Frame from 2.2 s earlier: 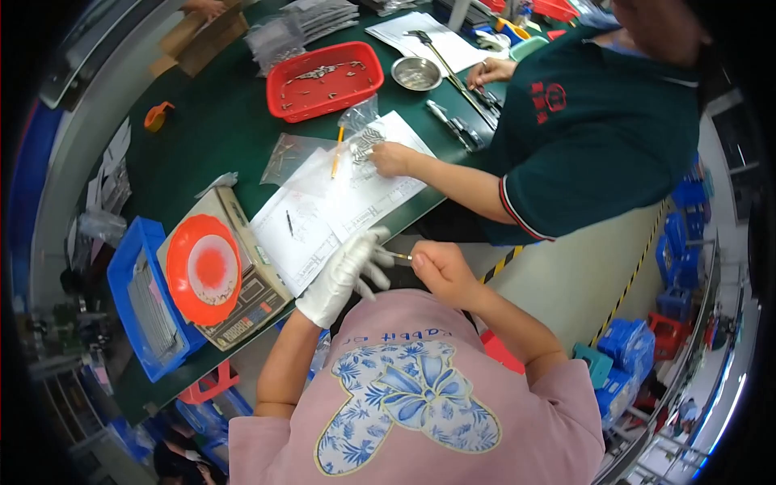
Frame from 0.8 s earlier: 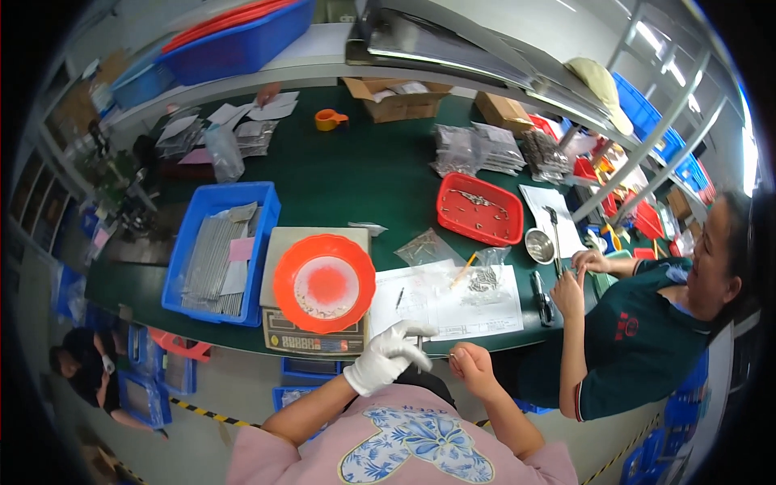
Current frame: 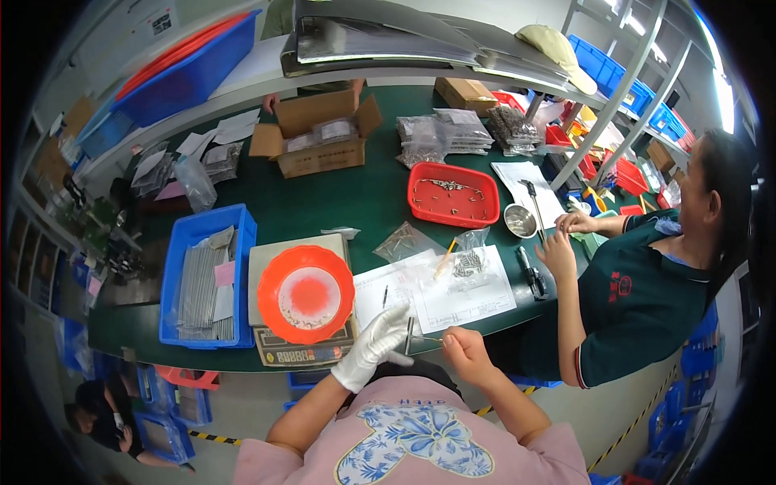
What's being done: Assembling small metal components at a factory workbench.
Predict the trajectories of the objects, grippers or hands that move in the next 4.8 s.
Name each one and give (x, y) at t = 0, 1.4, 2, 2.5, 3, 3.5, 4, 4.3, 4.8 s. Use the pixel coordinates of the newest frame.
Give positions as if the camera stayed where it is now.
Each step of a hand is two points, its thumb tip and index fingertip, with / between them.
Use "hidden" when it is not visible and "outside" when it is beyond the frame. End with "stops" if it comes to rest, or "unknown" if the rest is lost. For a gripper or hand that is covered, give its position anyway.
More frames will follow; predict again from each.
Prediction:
small silver metal sleeve: (440, 339) (429, 336) (433, 333) (436, 336) (434, 334) (429, 341) (418, 348) stops
left hand: (401, 338)/(414, 327) (406, 343)/(412, 335) (403, 337)/(407, 323) (411, 342)/(411, 324) (413, 335)/(417, 331) (410, 338)/(412, 345) (405, 340)/(406, 347) (403, 331)/(407, 345) (398, 340)/(409, 337)
right hand: (444, 337)/(448, 351) (437, 335)/(440, 344) (439, 336)/(440, 346) (441, 333)/(442, 342) (438, 332)/(442, 344) (435, 346)/(441, 341) (424, 354)/(434, 348) stops

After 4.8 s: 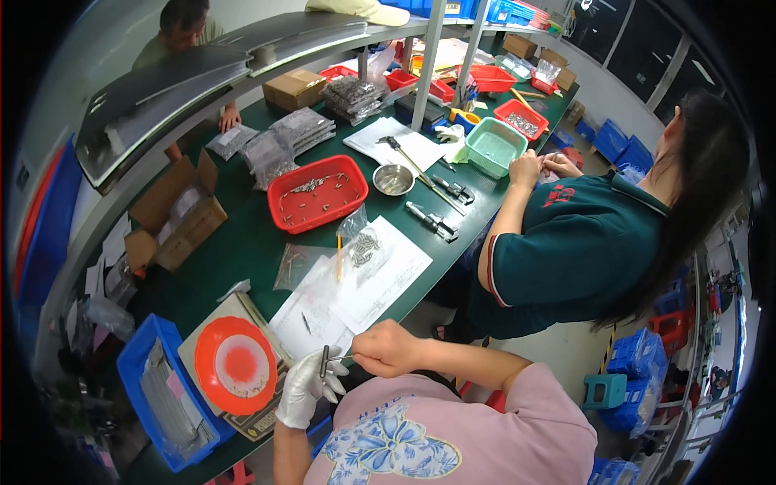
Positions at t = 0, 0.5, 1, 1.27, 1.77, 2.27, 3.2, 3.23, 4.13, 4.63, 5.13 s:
T-handle metal threading tool: (324, 361) (321, 344) (334, 355) (338, 357) (342, 356) (319, 368) (359, 372) (359, 373) (317, 407) (312, 403) (316, 382)
small silver metal sleeve: (350, 355) (352, 339) (358, 350) (354, 349) (349, 351) (347, 357) (382, 357) (381, 356) (336, 392) (333, 385) (340, 369)
left hand: (324, 362)/(335, 351) (327, 346)/(321, 334) (343, 360)/(340, 352) (339, 361)/(335, 353) (335, 361)/(331, 358) (327, 359)/(340, 367) (373, 358)/(376, 364) (373, 358)/(376, 364) (327, 393)/(335, 399) (324, 389)/(332, 394) (330, 369)/(337, 377)
right hand: (359, 357)/(366, 356) (361, 332)/(376, 347) (366, 350)/(377, 357) (359, 341)/(380, 352) (351, 338)/(371, 358) (353, 359)/(350, 352) (386, 356)/(384, 350) (386, 356)/(384, 351) (339, 389)/(340, 385) (335, 384)/(338, 379) (345, 367)/(347, 363)

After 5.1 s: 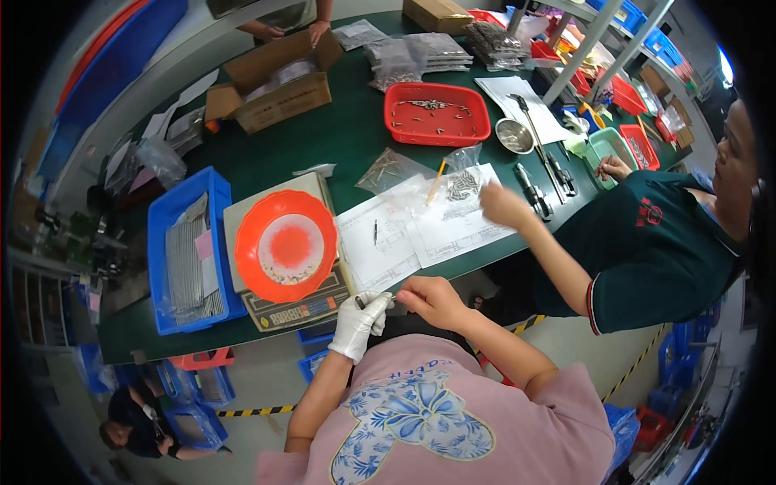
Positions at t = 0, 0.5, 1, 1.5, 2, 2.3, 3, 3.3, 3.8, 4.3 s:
T-handle metal threading tool: (364, 302) (371, 291) (372, 288) (371, 290) (369, 289) (369, 289) (370, 290) (366, 290) (329, 332) (334, 330)
small silver metal sleeve: (394, 298) (403, 282) (404, 282) (403, 284) (400, 282) (401, 281) (402, 281) (413, 269) (436, 217) (454, 159)
left hand: (385, 294)/(388, 305) (394, 283)/(392, 295) (392, 281)/(398, 293) (390, 282)/(397, 294) (388, 283)/(394, 294) (388, 283)/(396, 292) (388, 283)/(396, 292) (386, 283)/(394, 293) (348, 319)/(357, 327) (345, 316)/(358, 325)
right hand: (401, 298)/(403, 295) (409, 287)/(411, 283) (411, 284)/(411, 279) (410, 286)/(410, 284) (407, 282)/(407, 282) (406, 281)/(407, 282) (406, 282)/(408, 285) (418, 267)/(421, 265) (437, 223)/(443, 222) (455, 158)/(463, 161)

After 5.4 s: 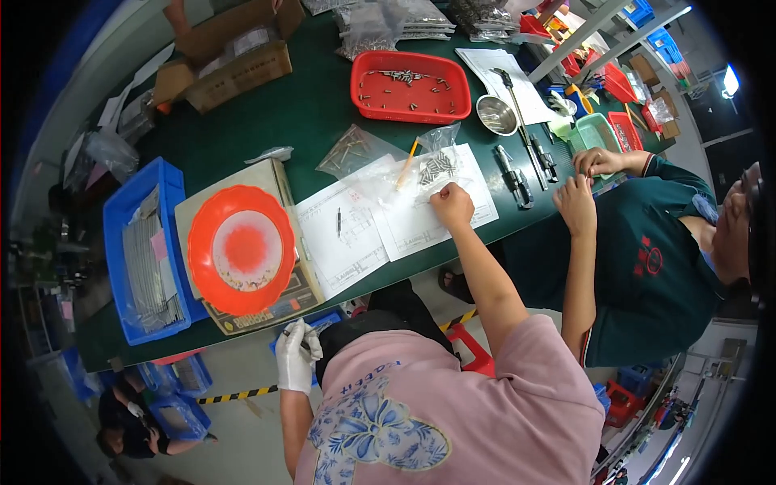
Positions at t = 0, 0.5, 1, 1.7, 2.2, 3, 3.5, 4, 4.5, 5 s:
T-handle metal threading tool: (289, 335) (313, 309) (306, 328) (305, 342) (307, 345) (315, 355) (311, 352) (301, 345) stops
small silver metal sleeve: (430, 200) (358, 301) (348, 319) (352, 332) (357, 335) (354, 350) (357, 351) (350, 342) (348, 345) (352, 348)
left hand: (297, 319)/(305, 328) (327, 302)/(331, 305) (322, 320)/(329, 324) (323, 333)/(328, 343) (326, 338)/(329, 343) (347, 348)/(343, 341) (344, 352)/(346, 349) (316, 336)/(326, 343) (316, 339)/(326, 345) (322, 341)/(331, 348)
right hand: (439, 195)/(444, 197) (366, 298)/(363, 294) (356, 317)/(352, 311) (360, 331)/(362, 327) (361, 339)/(365, 334) (354, 339)/(362, 350) (364, 351)/(364, 345) (361, 343)/(364, 339) (356, 349)/(364, 342) (361, 355)/(369, 347)

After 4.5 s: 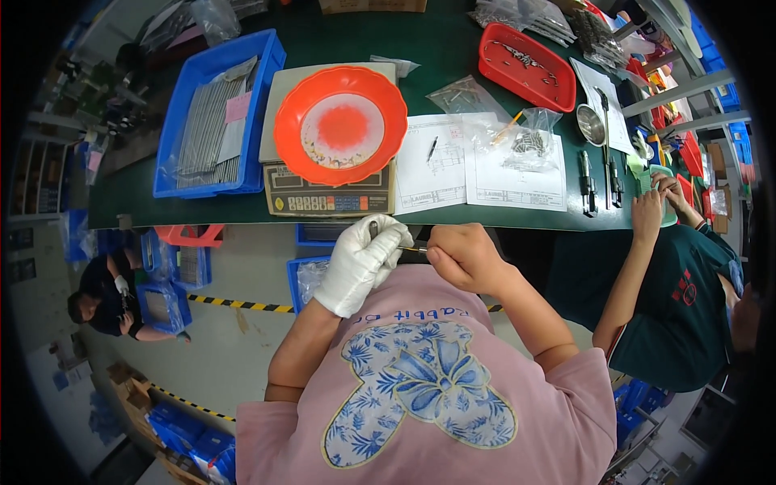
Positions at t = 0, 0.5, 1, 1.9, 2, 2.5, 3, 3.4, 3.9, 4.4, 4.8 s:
T-handle metal threading tool: (376, 232) (381, 235) (389, 233) (383, 232) (381, 233) (382, 230) (389, 239) (392, 228) (386, 229) (384, 227) (400, 225)
small silver metal sleeve: (422, 251) (423, 257) (430, 257) (425, 251) (424, 251) (421, 245) (426, 242) (429, 232) (425, 238) (436, 218) (439, 225)
left hand: (398, 227)/(404, 239) (404, 232)/(409, 244) (409, 232)/(414, 244) (405, 228)/(410, 239) (404, 229)/(411, 240) (403, 224)/(409, 235) (408, 245)/(413, 211) (392, 227)/(398, 200) (387, 233)/(395, 210) (400, 238)/(406, 211) (402, 242)/(405, 207)
right hand: (429, 258)/(440, 253) (430, 267)/(440, 263) (437, 261)/(446, 256) (430, 260)/(440, 258) (428, 264)/(437, 264) (425, 257)/(432, 260) (436, 241)/(443, 259) (435, 233)/(443, 248) (432, 235)/(442, 244) (441, 221)/(447, 239) (443, 223)/(448, 235)

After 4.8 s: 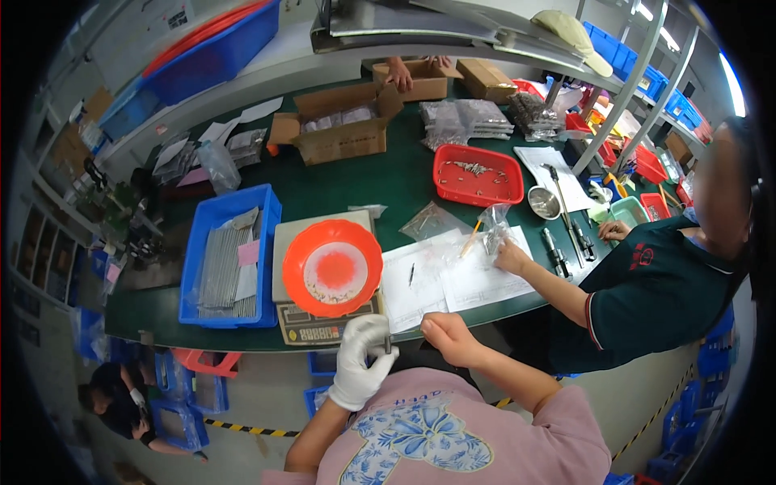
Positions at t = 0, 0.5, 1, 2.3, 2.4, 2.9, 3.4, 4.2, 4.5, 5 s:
T-handle metal threading tool: (388, 341) (383, 340) (386, 331) (379, 339) (386, 343) (393, 326) (393, 333) (426, 324) (441, 318) (473, 323)
small silver metal sleeve: (420, 335) (418, 329) (418, 325) (412, 331) (411, 330) (421, 326) (423, 324) (456, 322) (467, 327) (494, 324)
left hand: (391, 352)/(389, 326) (396, 346)/(396, 327) (388, 341)/(392, 324) (390, 345)/(393, 323) (391, 337)/(397, 315) (392, 341)/(400, 320) (396, 332)/(402, 324) (427, 329)/(436, 313) (450, 329)/(455, 321) (475, 318)/(482, 311)
right hand: (422, 332)/(429, 341) (423, 326)/(432, 335) (422, 321)/(430, 334) (416, 330)/(425, 336) (416, 325)/(424, 339) (425, 323)/(433, 334) (427, 317)/(436, 331) (463, 319)/(467, 333) (475, 322)/(476, 336) (500, 320)/(499, 335)

